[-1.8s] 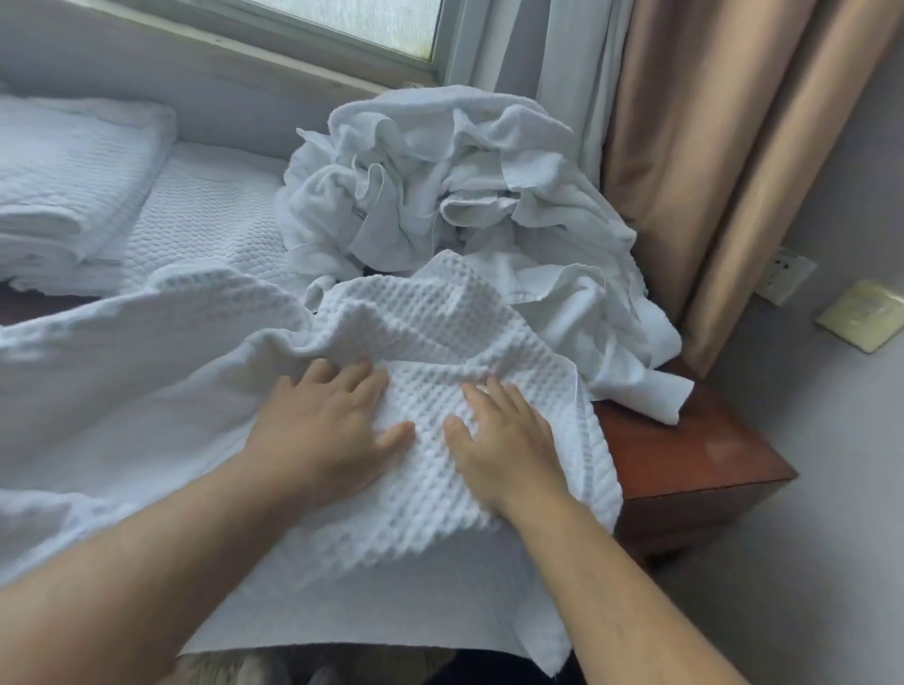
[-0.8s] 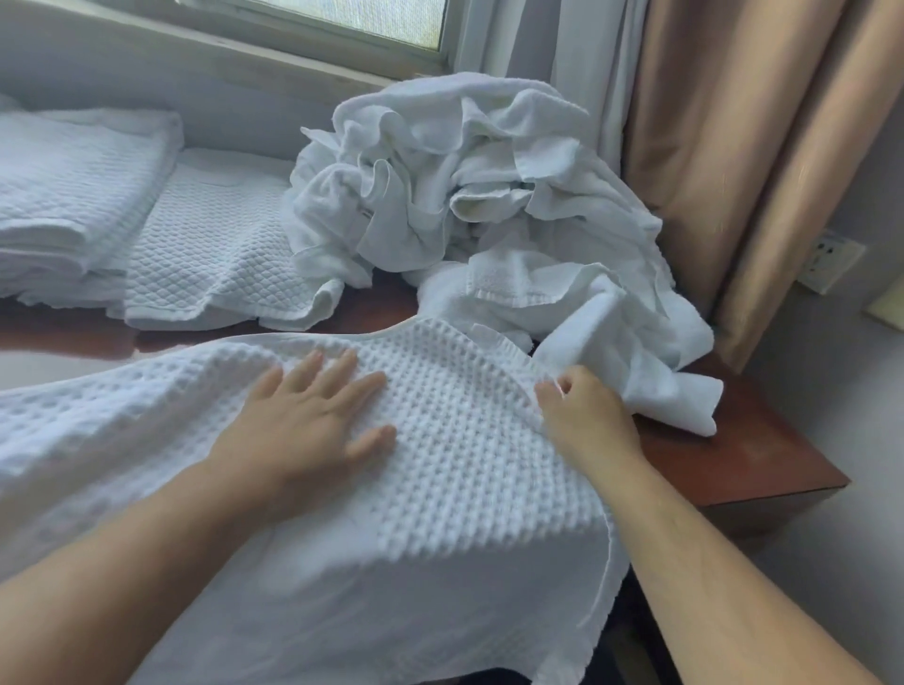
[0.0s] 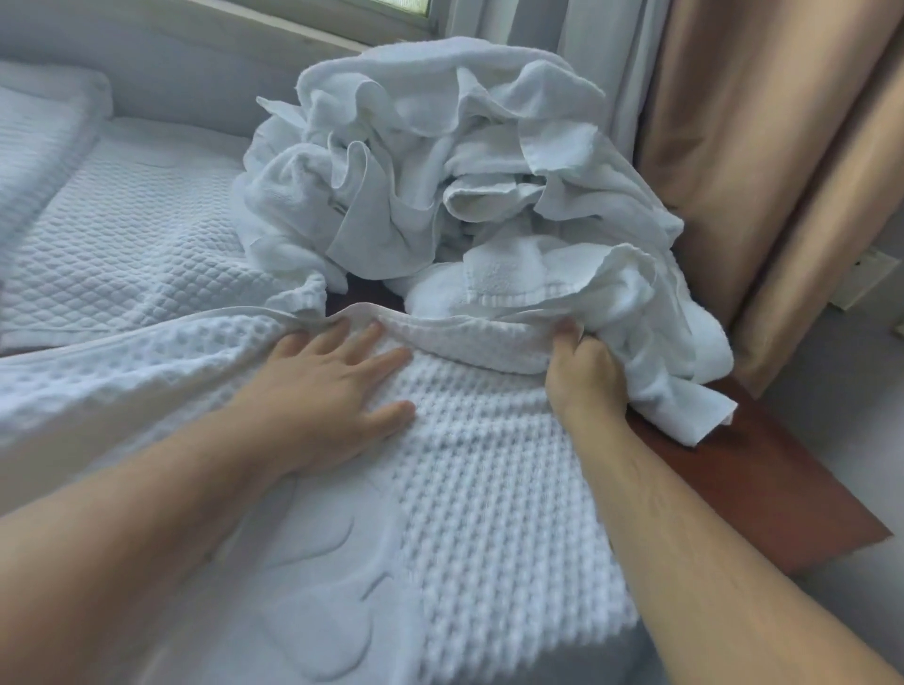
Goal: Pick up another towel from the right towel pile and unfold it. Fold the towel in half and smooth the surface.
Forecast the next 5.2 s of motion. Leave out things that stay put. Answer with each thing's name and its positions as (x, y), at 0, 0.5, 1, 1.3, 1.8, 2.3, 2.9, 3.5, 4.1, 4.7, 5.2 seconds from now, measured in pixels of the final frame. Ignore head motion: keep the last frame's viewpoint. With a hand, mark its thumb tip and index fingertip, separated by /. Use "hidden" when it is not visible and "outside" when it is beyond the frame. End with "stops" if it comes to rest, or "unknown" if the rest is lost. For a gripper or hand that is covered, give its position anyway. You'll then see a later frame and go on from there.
white waffle-textured towel: (268, 544) (288, 577) (291, 599) (233, 649) outside outside (76, 672) (129, 641) (208, 612) (261, 595) (262, 602)
left hand: (417, 402)/(416, 336) (433, 441)/(444, 376) (392, 420)/(415, 407) (139, 471)/(200, 427) outside outside outside outside (249, 486)/(219, 398) (288, 441)/(256, 361) (327, 410)/(314, 425)
right hand: (576, 313)/(553, 354) (676, 344)/(672, 402) (485, 456)/(520, 415) (313, 463)/(348, 484) outside outside/(12, 416) outside/(55, 384) (170, 445)/(197, 438) (423, 424)/(462, 389) (583, 467)/(566, 435) (495, 378)/(510, 440)

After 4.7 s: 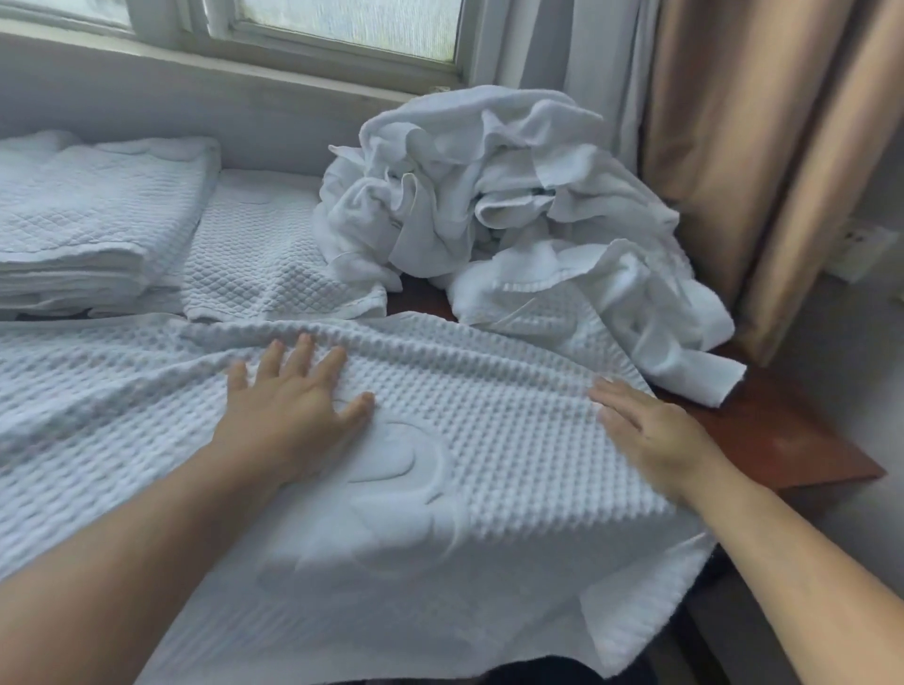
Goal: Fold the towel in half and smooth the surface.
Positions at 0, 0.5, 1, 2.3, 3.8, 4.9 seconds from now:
white waffle-textured towel: (353, 501) (356, 501) (371, 498) (355, 517) (379, 533) (358, 520)
left hand: (369, 389)/(340, 338) (395, 365)/(385, 380) (405, 338)/(386, 294) (441, 444)/(452, 443) (482, 497)/(487, 514) (416, 434)/(399, 381)
right hand: (595, 413)/(582, 392) (519, 343)/(533, 390) (531, 333)/(532, 355) (625, 375)/(624, 398) (697, 400)/(682, 366) (508, 402)/(577, 377)

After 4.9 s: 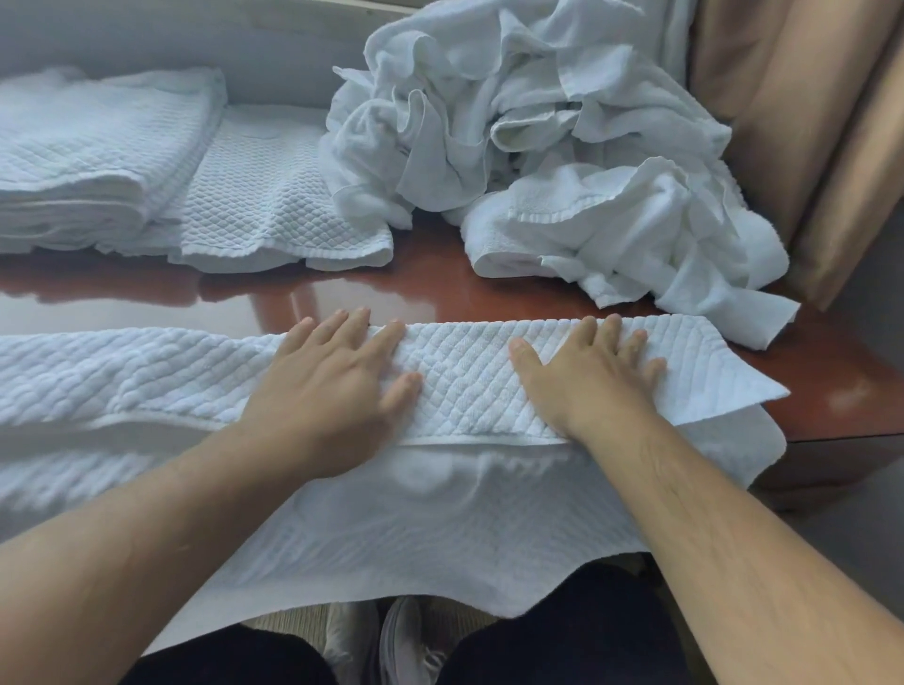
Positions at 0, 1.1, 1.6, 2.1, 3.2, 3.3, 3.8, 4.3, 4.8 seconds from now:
white waffle-textured towel: (360, 452) (322, 423) (281, 424) (285, 429) (229, 426) (236, 439) (264, 429) (261, 417) (251, 427)
left hand: (415, 365)/(403, 314) outside outside outside outside outside (52, 384)/(59, 335) (56, 424)/(84, 375) (1, 426)/(22, 409)
right hand: (519, 339)/(598, 316) (308, 313)/(325, 296) (195, 368)/(219, 330) (196, 388)/(218, 334) (164, 351)/(210, 366) (157, 357)/(211, 373) (252, 332)/(310, 305) (298, 376)/(269, 352) (267, 361)/(265, 366)

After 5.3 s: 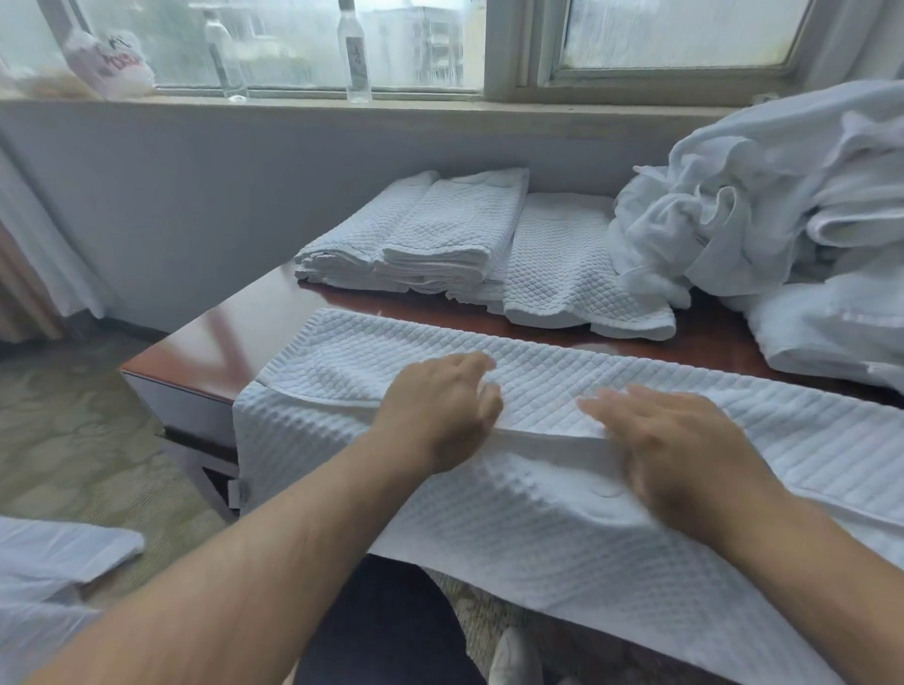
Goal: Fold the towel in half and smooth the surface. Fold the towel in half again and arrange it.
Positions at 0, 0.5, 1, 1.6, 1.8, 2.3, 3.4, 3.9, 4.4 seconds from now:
white waffle-textured towel: (565, 473) (578, 473) (543, 460) (544, 464) (547, 463) (545, 462) (593, 479) (585, 460) (660, 436)
left hand: (492, 380)/(489, 364) (619, 460)/(631, 458) (834, 505)/(817, 429) (831, 498)/(796, 505) (834, 500)/(798, 505) (871, 536)/(812, 534) outside/(900, 498) (895, 505)/(819, 508) (886, 373)/(853, 387)
right hand: (637, 452)/(586, 410) (845, 491)/(774, 459) outside outside outside outside outside outside outside

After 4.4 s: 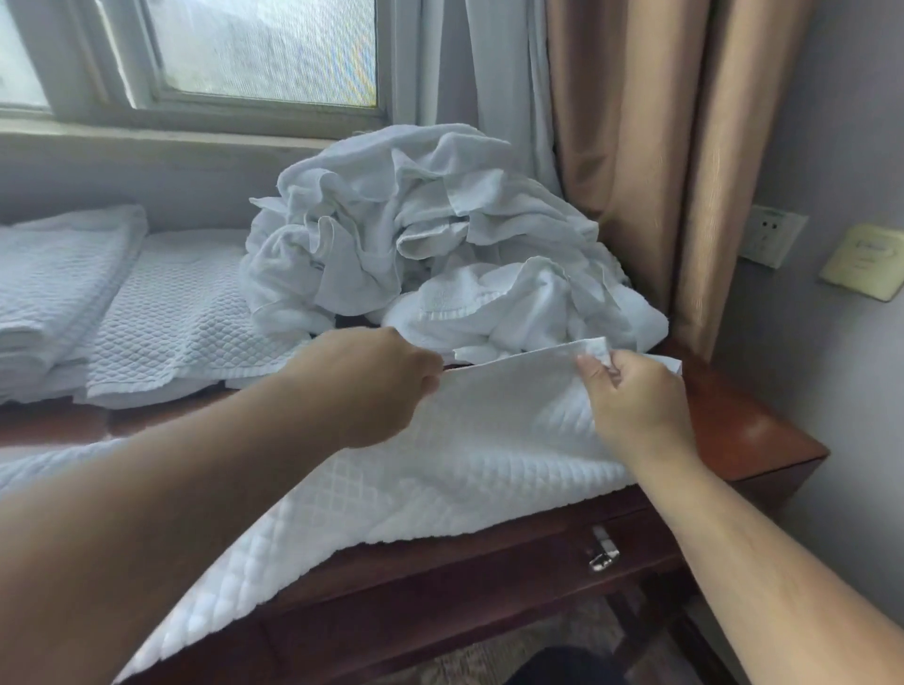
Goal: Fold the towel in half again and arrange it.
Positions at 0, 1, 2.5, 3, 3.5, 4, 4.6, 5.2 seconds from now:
white waffle-textured towel: (275, 494) (229, 517) (134, 521) (197, 493) (192, 514) (153, 505) (180, 507) (178, 514)
left hand: (431, 365)/(415, 384) (236, 384)/(243, 401) outside outside outside outside (23, 506)/(31, 450) (222, 435)/(215, 399)
right hand: (583, 352)/(612, 399) (261, 520)/(263, 471) (23, 523)/(38, 476) (5, 515)/(122, 453) (73, 460)/(135, 454) (129, 423)/(190, 436) (240, 407)/(289, 418) (351, 380)/(383, 404)

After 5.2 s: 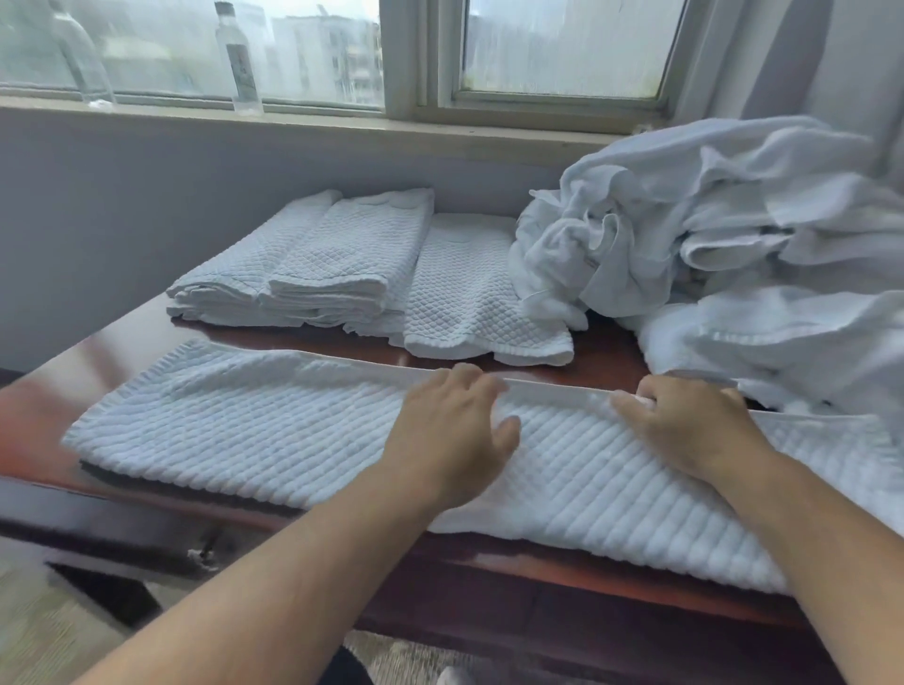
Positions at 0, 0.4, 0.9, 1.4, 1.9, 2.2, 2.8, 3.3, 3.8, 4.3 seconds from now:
white waffle-textured towel: (459, 459) (442, 452) (454, 454) (460, 453) (458, 463) (451, 466) (437, 458) (360, 420) (290, 414) (318, 420)
left hand: (519, 407)/(506, 372) (687, 470)/(665, 403) (699, 490)/(671, 410) (709, 499)/(671, 416) (716, 517)/(682, 431) (706, 497)/(693, 445) (435, 376)/(448, 379) (279, 305)/(298, 306) (175, 304)/(198, 310) (154, 343)/(144, 304)
right hand: (618, 384)/(644, 418) (757, 417)/(812, 433) (868, 434)/(892, 484) outside outside outside (444, 415)/(418, 392) (350, 433)/(336, 401) (248, 417)/(248, 420) (251, 411)/(269, 429)

